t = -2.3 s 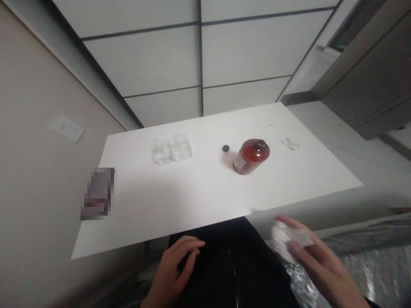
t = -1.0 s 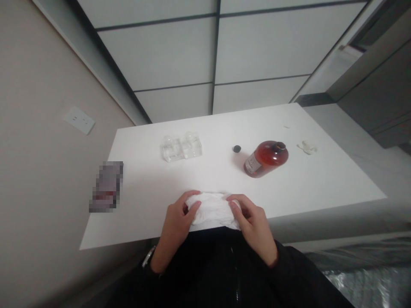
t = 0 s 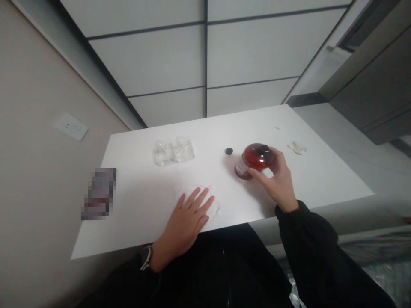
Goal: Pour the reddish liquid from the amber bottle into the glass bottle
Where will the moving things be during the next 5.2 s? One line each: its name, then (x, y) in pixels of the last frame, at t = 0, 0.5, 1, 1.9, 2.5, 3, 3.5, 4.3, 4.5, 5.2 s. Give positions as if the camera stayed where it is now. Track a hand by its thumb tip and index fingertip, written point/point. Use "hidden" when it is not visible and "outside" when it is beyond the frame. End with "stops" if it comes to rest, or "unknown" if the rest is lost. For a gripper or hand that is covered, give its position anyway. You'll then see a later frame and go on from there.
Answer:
amber bottle with label: (254, 161) (275, 158) (305, 153) (269, 167) (233, 165) (233, 167) (227, 172) (285, 168) (288, 168) (315, 163)
large white tissue: (204, 204) (220, 196) (263, 186) (175, 189) (207, 181) (207, 181) (207, 181) (208, 174) (177, 188) (260, 186)
left hand: (203, 216)/(213, 198) (227, 209)/(236, 194) (274, 193)/(279, 179) (180, 199)/(186, 181) (195, 193)/(193, 172) (190, 196)/(187, 175) (189, 194)/(183, 172) (218, 179)/(217, 162) (186, 193)/(185, 175) (273, 200)/(270, 177)
right hand: (247, 169)/(262, 148) (265, 167)/(286, 147) (290, 162)/(321, 142) (265, 179)/(275, 154) (230, 180)/(238, 150) (225, 182)/(235, 153) (220, 187)/(225, 157) (275, 180)/(293, 153) (277, 178)/(294, 154) (299, 170)/(321, 151)

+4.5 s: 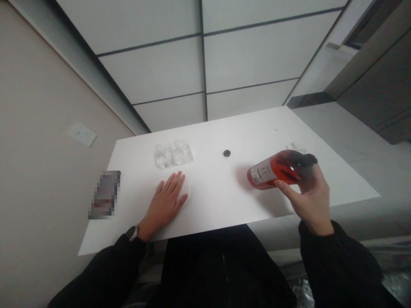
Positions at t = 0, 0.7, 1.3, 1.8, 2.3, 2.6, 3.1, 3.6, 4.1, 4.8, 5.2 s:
amber bottle with label: (280, 169) (308, 164) (209, 157) (208, 157) (208, 157) (209, 157) (211, 157) (214, 158) (231, 145) (235, 147) (235, 147)
small black bottle cap: (227, 153) (227, 153) (227, 154) (228, 154) (209, 147) (209, 148) (210, 146) (214, 146) (235, 132) (238, 135) (238, 135)
large white tissue: (176, 189) (256, 188) (182, 204) (175, 191) (181, 181) (172, 186) stops
square clear glass bottle: (163, 156) (163, 156) (163, 156) (163, 156) (163, 156) (163, 156) (163, 156) (163, 156) (163, 156) (146, 157) (174, 185)
square clear glass bottle: (182, 152) (182, 152) (182, 152) (182, 152) (182, 152) (182, 152) (182, 152) (182, 152) (182, 152) (192, 158) (217, 177)
left hand: (185, 194)/(184, 177) (270, 201)/(267, 179) (190, 214)/(192, 193) (182, 200)/(183, 181) (195, 191)/(193, 171) (216, 166)/(202, 144) (216, 168)/(205, 147) (218, 168)/(208, 148) (177, 158)/(158, 138) (155, 163)/(142, 149) (178, 193)/(171, 175)
right hand: (270, 179)/(287, 155) (292, 172)/(315, 152) (210, 174)/(214, 139) (222, 156)/(220, 155) (203, 149)/(205, 143) (205, 151)/(201, 142) (205, 153)/(210, 146) (208, 148)/(204, 142) (227, 132)/(234, 126) (191, 165)/(189, 143) (215, 185)/(220, 160)

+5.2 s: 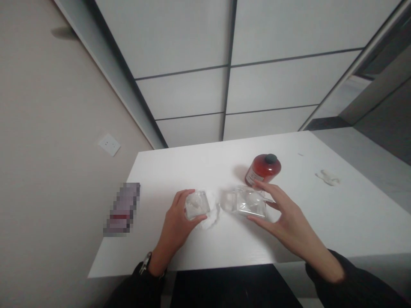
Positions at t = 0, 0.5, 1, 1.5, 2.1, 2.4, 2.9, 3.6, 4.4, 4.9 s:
large white tissue: (211, 214) (211, 214) (211, 214) (211, 214) (208, 208) (207, 190) (199, 160) (203, 242) (214, 167) (191, 247)
square clear glass bottle: (197, 204) (177, 209) (160, 226) (230, 254) (253, 240) stops
square clear glass bottle: (248, 203) (228, 197) (202, 206) (256, 213) (279, 210) stops
left hand: (201, 215)/(195, 194) (187, 216)/(173, 196) (169, 233)/(156, 210) (235, 277)/(228, 233) (217, 224)/(220, 201) (212, 194)/(217, 181) (206, 165)/(205, 156) (202, 257)/(210, 232) (224, 173)/(225, 160) (199, 260)/(205, 233)
right hand: (248, 212)/(252, 184) (228, 210)/(230, 178) (200, 221)/(196, 194) (258, 224)/(261, 198) (279, 221)/(286, 200) (281, 220)/(290, 201) (278, 219)/(290, 198) stops

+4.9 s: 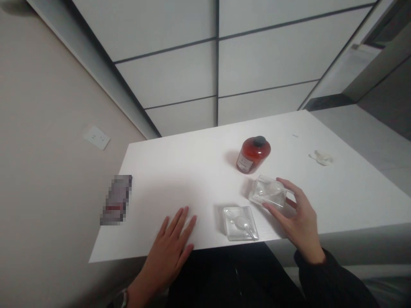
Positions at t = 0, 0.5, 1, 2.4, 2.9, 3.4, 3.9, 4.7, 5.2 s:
large white tissue: (179, 233) (173, 178) (197, 162) (206, 157) (196, 209) (206, 222) (219, 238) (190, 197) (179, 182)
square clear glass bottle: (240, 223) (240, 223) (240, 223) (240, 223) (240, 223) (238, 220) (232, 218) (192, 182) (184, 169)
square clear glass bottle: (268, 193) (268, 193) (269, 192) (267, 194) (268, 196) (270, 195) (268, 196) (217, 177) (206, 165)
left hand: (191, 242)/(196, 218) (183, 176)/(186, 164) (208, 164)/(211, 151) (221, 161)/(221, 151) (197, 200)/(207, 196) (211, 210)/(232, 212) (242, 247)/(219, 203) (193, 192)/(192, 171) (189, 177)/(186, 155)
right hand: (264, 201)/(278, 182) (264, 202)/(278, 181) (266, 201)/(276, 182) (268, 204)/(274, 184) (268, 206)/(274, 185) (268, 206)/(274, 184) (266, 208)/(271, 187) (216, 188)/(216, 167) (205, 173)/(208, 150)

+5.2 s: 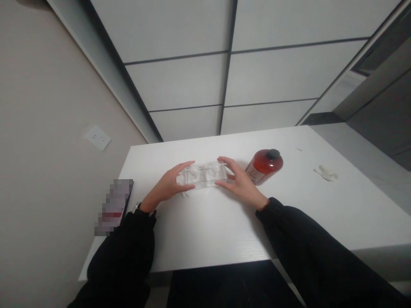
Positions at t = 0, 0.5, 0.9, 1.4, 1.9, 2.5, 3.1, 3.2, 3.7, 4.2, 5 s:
amber bottle with label: (264, 167) (264, 167) (264, 167) (264, 167) (259, 167) (239, 167) (238, 166) (238, 165) (239, 166) stops
small black bottle cap: (274, 155) (274, 155) (274, 155) (274, 155) (267, 153) (242, 155) (243, 156) (242, 154) (243, 156) stops
large white tissue: (185, 190) (181, 218) (241, 222) (315, 196) (324, 194) stops
left hand: (196, 185)/(193, 162) (178, 229)/(182, 209) (244, 226)/(228, 197) (206, 226)/(203, 205) (209, 229)/(209, 205) (193, 180)/(180, 159) (203, 179)/(198, 160) (204, 178)/(200, 161) (208, 184)/(199, 153) (205, 174)/(202, 172) (204, 174)/(198, 167)
right hand: (214, 182)/(217, 158) (228, 242)/(240, 207) (235, 240)/(232, 214) (333, 202)/(324, 198) (249, 182)/(258, 160) (231, 184)/(239, 157) (232, 177)/(236, 158) (232, 177)/(235, 158) (232, 180)/(237, 158) stops

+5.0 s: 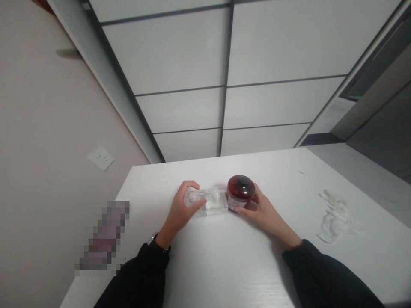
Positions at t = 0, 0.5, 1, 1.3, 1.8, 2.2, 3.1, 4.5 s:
large white tissue: (333, 226) (333, 226) (333, 226) (333, 226) (333, 226) (333, 226) (333, 226) (245, 232)
square clear glass bottle: (195, 200) (194, 202) (194, 201) (191, 206) (190, 211) (190, 208) (186, 204) hidden
left hand: (203, 199)/(197, 191) (199, 199)/(196, 190) (204, 212)/(195, 187) (199, 217)/(191, 196) (198, 218)/(190, 201) (199, 218)/(190, 196) (203, 207)/(194, 187) (268, 222)/(253, 221)
right hand: (233, 208)/(238, 182) (234, 208)/(237, 184) (243, 207)/(251, 177) (232, 213)/(228, 205) (189, 208)/(182, 205) (188, 210)/(181, 199) (205, 236)/(195, 223) (272, 276)/(264, 222)

